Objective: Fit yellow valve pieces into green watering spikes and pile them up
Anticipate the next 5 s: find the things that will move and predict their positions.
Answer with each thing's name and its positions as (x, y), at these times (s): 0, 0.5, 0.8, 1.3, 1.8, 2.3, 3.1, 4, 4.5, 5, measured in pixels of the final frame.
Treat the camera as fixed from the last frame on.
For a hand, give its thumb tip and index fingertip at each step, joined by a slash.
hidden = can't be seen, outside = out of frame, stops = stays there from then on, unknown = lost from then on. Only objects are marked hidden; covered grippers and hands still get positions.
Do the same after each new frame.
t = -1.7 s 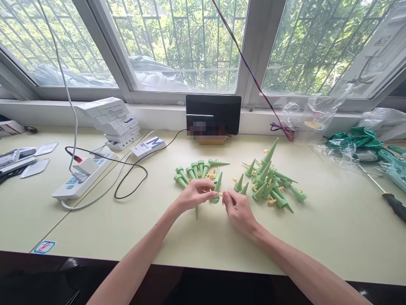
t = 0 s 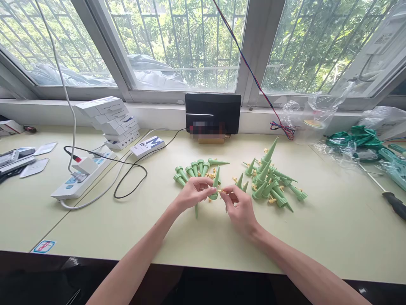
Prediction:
left hand: (218, 189)/(216, 190) (218, 193)/(215, 194) (217, 193)/(214, 195) (218, 193)/(216, 195) (218, 192)/(211, 200) (218, 193)/(216, 196) (219, 193)/(215, 197) (222, 194)/(216, 196) (220, 193)/(217, 196) (221, 192)/(220, 200)
right hand: (222, 193)/(222, 195) (222, 193)/(224, 201) (223, 193)/(224, 205) (221, 190)/(227, 205) (221, 196)/(222, 206) (222, 195)/(228, 207) (221, 193)/(224, 205) (221, 192)/(227, 204) (222, 194)/(230, 206) (220, 199)/(226, 207)

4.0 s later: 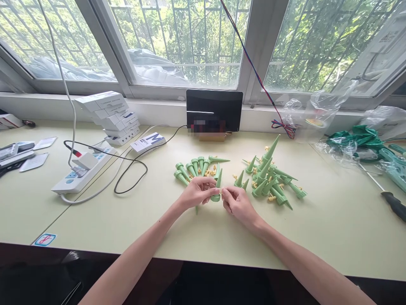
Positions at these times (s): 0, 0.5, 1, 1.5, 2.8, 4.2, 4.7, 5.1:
green watering spike: (218, 187) (217, 187) (219, 184) (219, 184) (219, 186) (210, 183) (207, 207) (209, 206)
left hand: (222, 191)/(216, 193) (220, 190)/(217, 193) (221, 189)/(220, 197) (221, 189)/(218, 198) (221, 190)/(219, 198) (213, 179)/(212, 184) (212, 200)/(206, 191) (210, 196)/(208, 190)
right hand: (221, 189)/(227, 201) (222, 191)/(230, 203) (220, 195)/(226, 204) (221, 197)/(227, 206) (222, 195)/(226, 206) (223, 190)/(223, 196) (222, 188)/(220, 191) (222, 188)/(217, 189)

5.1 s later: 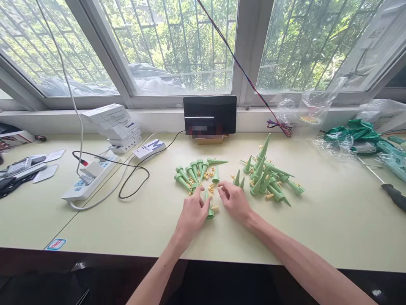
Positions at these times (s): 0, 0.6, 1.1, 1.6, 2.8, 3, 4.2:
left hand: (209, 197)/(207, 191) (213, 178)/(212, 183) (216, 189)/(213, 192) (213, 188)/(213, 194) (217, 181)/(215, 188) (216, 180)/(213, 189) (216, 180)/(207, 188)

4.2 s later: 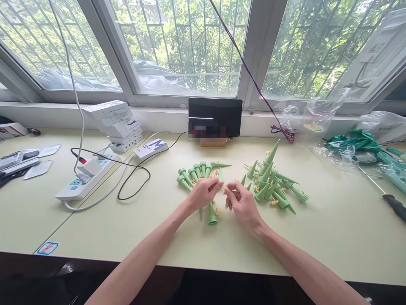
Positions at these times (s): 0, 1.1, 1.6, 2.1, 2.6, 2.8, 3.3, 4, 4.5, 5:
green watering spike: (212, 214) (211, 212) (212, 211) (213, 213) (208, 207) (203, 192) (206, 187) (208, 189) stops
left hand: (221, 183)/(212, 192) (217, 210)/(212, 215) (219, 216)/(217, 221) (220, 225)/(220, 216) (213, 216)/(215, 209) (210, 197)/(212, 187) (213, 194)/(217, 186) (214, 194)/(218, 184) (215, 195)/(219, 185) (216, 197)/(220, 189)

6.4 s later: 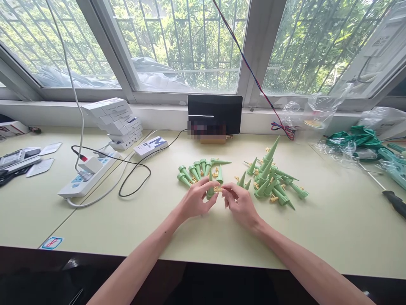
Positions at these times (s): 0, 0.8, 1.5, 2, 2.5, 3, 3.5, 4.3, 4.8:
right hand: (223, 190)/(220, 192) (223, 189)/(224, 200) (224, 188)/(226, 203) (222, 190)/(221, 196) (223, 190)/(221, 194) (223, 189)/(224, 200) (221, 191)/(219, 193) (222, 190)/(221, 198) (222, 191)/(221, 198)

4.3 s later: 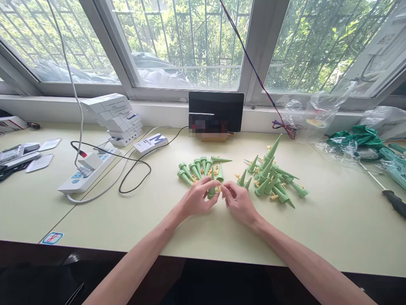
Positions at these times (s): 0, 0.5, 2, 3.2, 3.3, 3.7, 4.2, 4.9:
right hand: (223, 187)/(221, 195) (222, 189)/(221, 196) (223, 187)/(226, 200) (221, 188)/(220, 193) (221, 189)/(219, 192) (222, 189)/(220, 197) (223, 188)/(229, 202) (223, 186)/(230, 201)

